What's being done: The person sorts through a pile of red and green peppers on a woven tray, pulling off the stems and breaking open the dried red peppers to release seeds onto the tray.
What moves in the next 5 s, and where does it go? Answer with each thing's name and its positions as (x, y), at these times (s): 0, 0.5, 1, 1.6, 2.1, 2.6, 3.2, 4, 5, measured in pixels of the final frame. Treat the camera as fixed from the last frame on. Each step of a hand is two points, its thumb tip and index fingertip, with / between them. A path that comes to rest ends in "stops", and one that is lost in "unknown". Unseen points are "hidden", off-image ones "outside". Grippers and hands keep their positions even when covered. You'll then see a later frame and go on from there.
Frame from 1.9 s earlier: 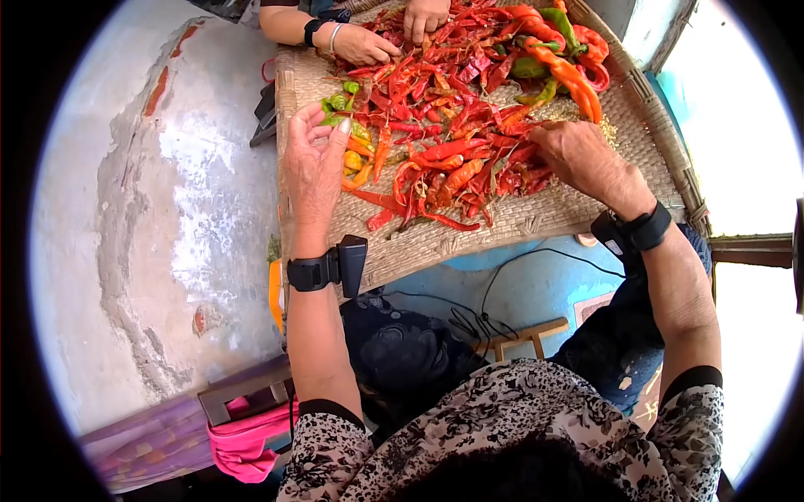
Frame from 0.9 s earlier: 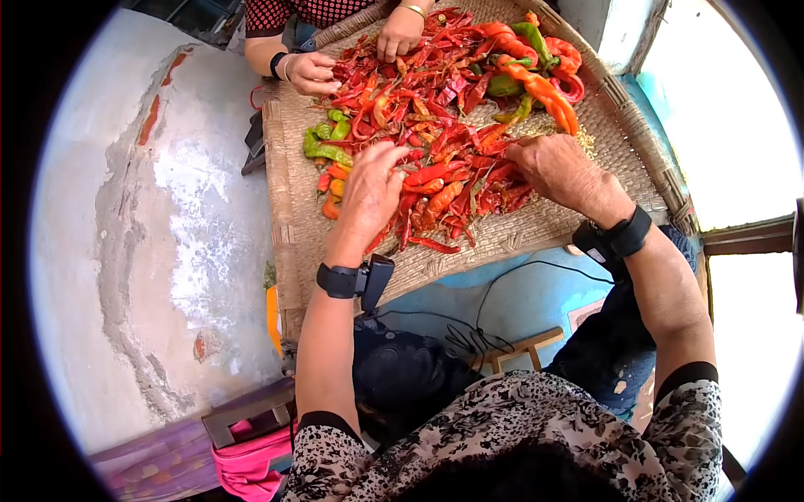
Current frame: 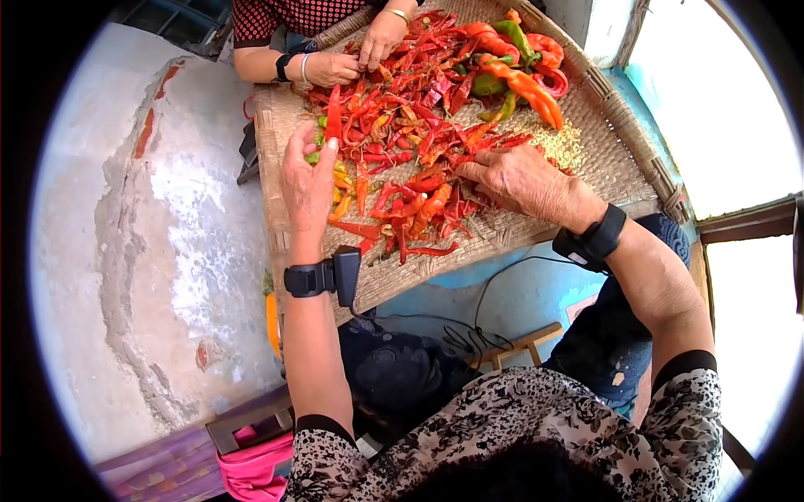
small bright red pepper: hidden hidden (381, 178) (364, 125) (364, 125) hidden hidden hidden hidden
orange-red pepper: (427, 183) (427, 183) (427, 183) (427, 183) (402, 179) (336, 128) (359, 130) hidden hidden
small slim orange pepper: (362, 193) (362, 193) (362, 193) (362, 193) (362, 193) (362, 193) (369, 187) (374, 134) hidden
left hand: (337, 136)/(331, 132) (407, 216)/(403, 197) (385, 185)/(381, 179) (404, 192)/(400, 184) (377, 179)/(380, 167) (322, 148)/(320, 143) (371, 190)/(367, 178) (379, 142)/(367, 129) (368, 202)/(365, 192)

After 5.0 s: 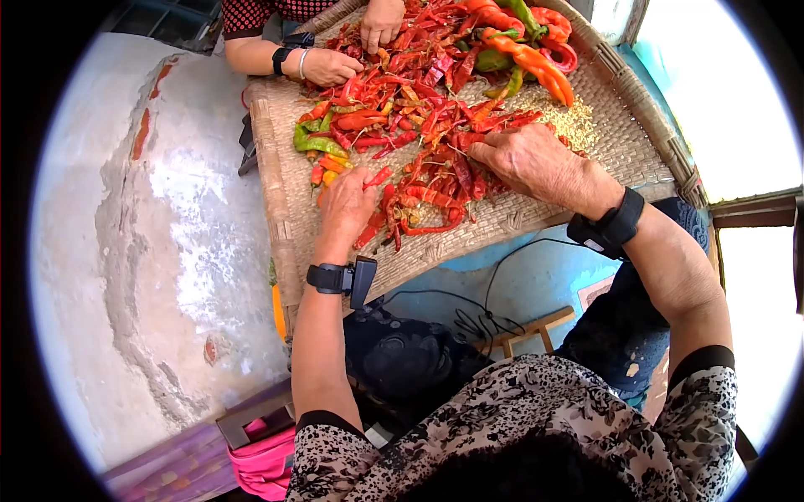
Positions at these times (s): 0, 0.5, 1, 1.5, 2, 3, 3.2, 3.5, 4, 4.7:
long crimson dried pepper: (374, 223) (374, 226) (349, 140) (371, 142) stops
flat pointed orange-red pepper: (365, 218) (365, 218) (365, 218) (370, 223) (327, 110) hidden hidden hidden hidden hidden
pale shriveled pepper scrap: hidden hidden hidden (401, 215) (401, 215) (403, 214) (387, 204) (382, 187) (374, 165) (374, 165)
narrow red dried pepper: hidden hidden (376, 239) (376, 239) (376, 239) (376, 239) (376, 239) (376, 239) (378, 219) (328, 121)
curved red dried pepper: (433, 228) (433, 228) (433, 228) (433, 228) (433, 228) (433, 228) (434, 230) (432, 226) (432, 226) (413, 222)
left hand: (371, 186)/(367, 176) (381, 193)/(382, 179) (337, 140)/(332, 133) (361, 228)/(365, 214) (361, 154)/(355, 148) (384, 211)/(380, 214) (365, 194)/(362, 197) (336, 173)/(327, 167) (376, 239)/(369, 235) (392, 233)/(383, 216)
right hand: (497, 158)/(487, 146) (498, 156)/(483, 142) (496, 158)/(486, 148) (498, 158)/(480, 143) (498, 156)/(481, 141) (474, 177)/(458, 160) (482, 186)/(467, 171) (487, 185)/(472, 171) (475, 227)/(459, 217) (463, 239)/(442, 231)

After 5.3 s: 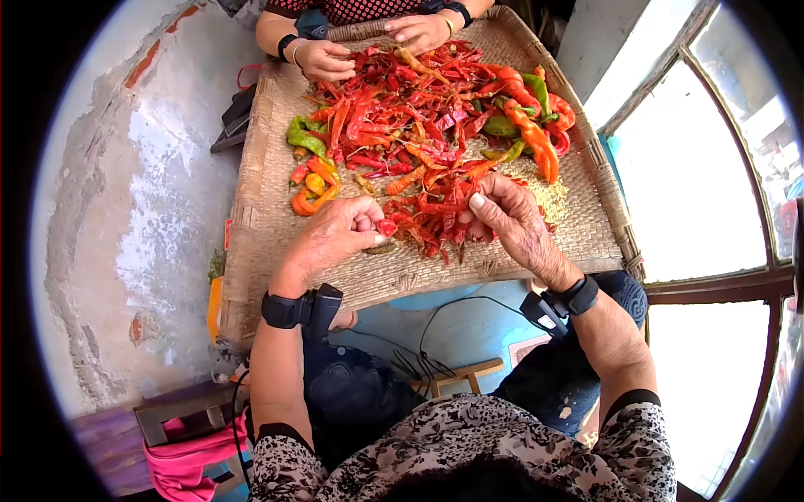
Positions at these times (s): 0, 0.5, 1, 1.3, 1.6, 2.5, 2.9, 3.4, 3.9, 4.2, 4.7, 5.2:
shriveled olive-green pepper: (381, 248) (373, 226) (367, 206) (363, 207) (360, 208) (351, 209) stops
left hand: (377, 235)/(375, 220) (372, 249)/(369, 238) (349, 220)/(341, 211) (360, 214)/(360, 178) (368, 208)/(370, 185) (404, 240)/(409, 222) stops
right hand: (474, 193)/(473, 204) (458, 213)/(459, 220) (460, 161)/(457, 139) (404, 201)/(389, 182) (437, 202)/(420, 190) (490, 170)/(485, 140) (496, 182)/(494, 171) (485, 167)/(477, 143) (491, 175)/(495, 165) (498, 151)/(493, 133) (513, 173)/(514, 170) (518, 202)/(517, 191)

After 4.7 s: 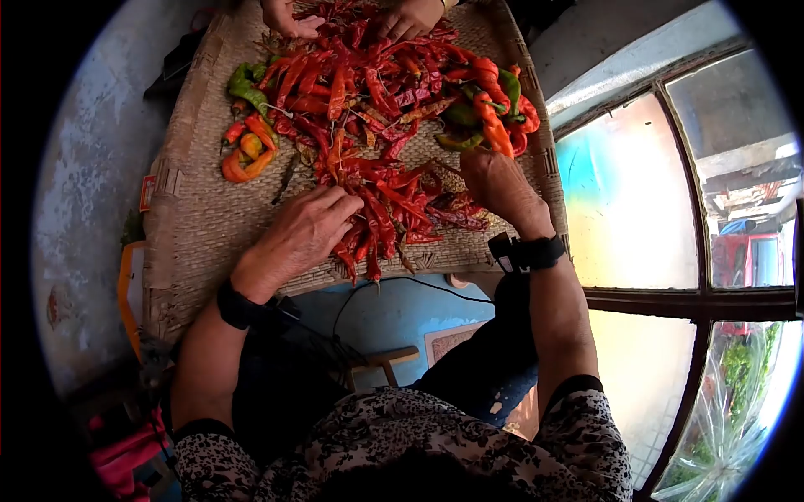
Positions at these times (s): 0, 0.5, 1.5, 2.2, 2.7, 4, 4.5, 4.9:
long red dried pepper: hidden hidden hidden hidden hidden (335, 145) (357, 156) hidden
left hand: (345, 221)/(358, 200) (343, 223)/(357, 201) (345, 224)/(359, 201) (345, 224)/(359, 202) (342, 224)/(357, 202) (333, 189)/(329, 164) (351, 207)/(340, 199) (350, 207)/(364, 183)
right hand: (466, 164)/(469, 160) (466, 194)/(466, 183) (451, 208)/(465, 202) (441, 207)/(451, 202) (444, 146)/(446, 121) (343, 167)/(345, 150) (395, 203)/(395, 192) (416, 170)/(422, 162)

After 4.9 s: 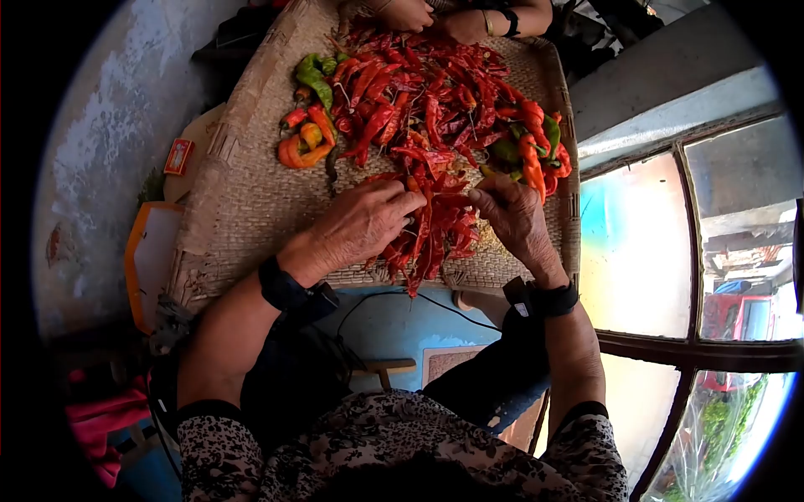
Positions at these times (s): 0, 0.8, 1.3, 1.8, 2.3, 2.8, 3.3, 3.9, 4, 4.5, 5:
thin red dried pepper: hidden hidden hidden hidden hidden hidden hidden hidden hidden (462, 121) (436, 146)
left hand: (402, 215)/(420, 196) (411, 264)/(427, 248) (406, 255)/(407, 247) (413, 255)/(418, 246) (409, 256)/(403, 256) (377, 233)/(380, 225) (379, 205)/(367, 197) (366, 204)/(359, 198) (362, 203)/(357, 199) (359, 204)/(355, 203) (354, 205)/(354, 204)
right hand: (470, 195)/(475, 189) (425, 248)/(434, 233) (462, 221)/(466, 213) (433, 249)/(437, 236) (451, 245)/(456, 232) (454, 209)/(457, 203) (465, 168)/(459, 155) (423, 181)/(414, 166) (434, 182)/(427, 167) (457, 115)/(462, 100) (454, 161)/(453, 153)

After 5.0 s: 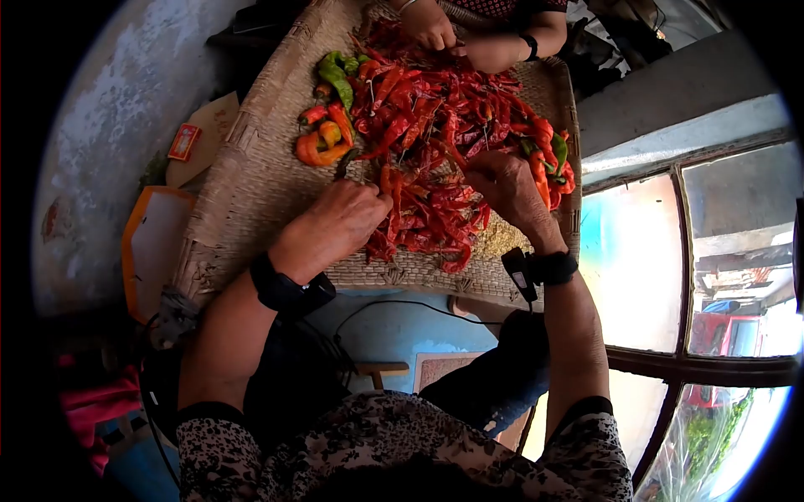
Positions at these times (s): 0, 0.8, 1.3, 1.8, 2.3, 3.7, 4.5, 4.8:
right hand: (469, 172)/(469, 164) (428, 168)/(435, 169) (423, 124)/(437, 123) (400, 144)/(390, 97) (476, 66)/(491, 40) (398, 139)/(409, 132) (387, 153)/(406, 129) (408, 141)/(408, 133)

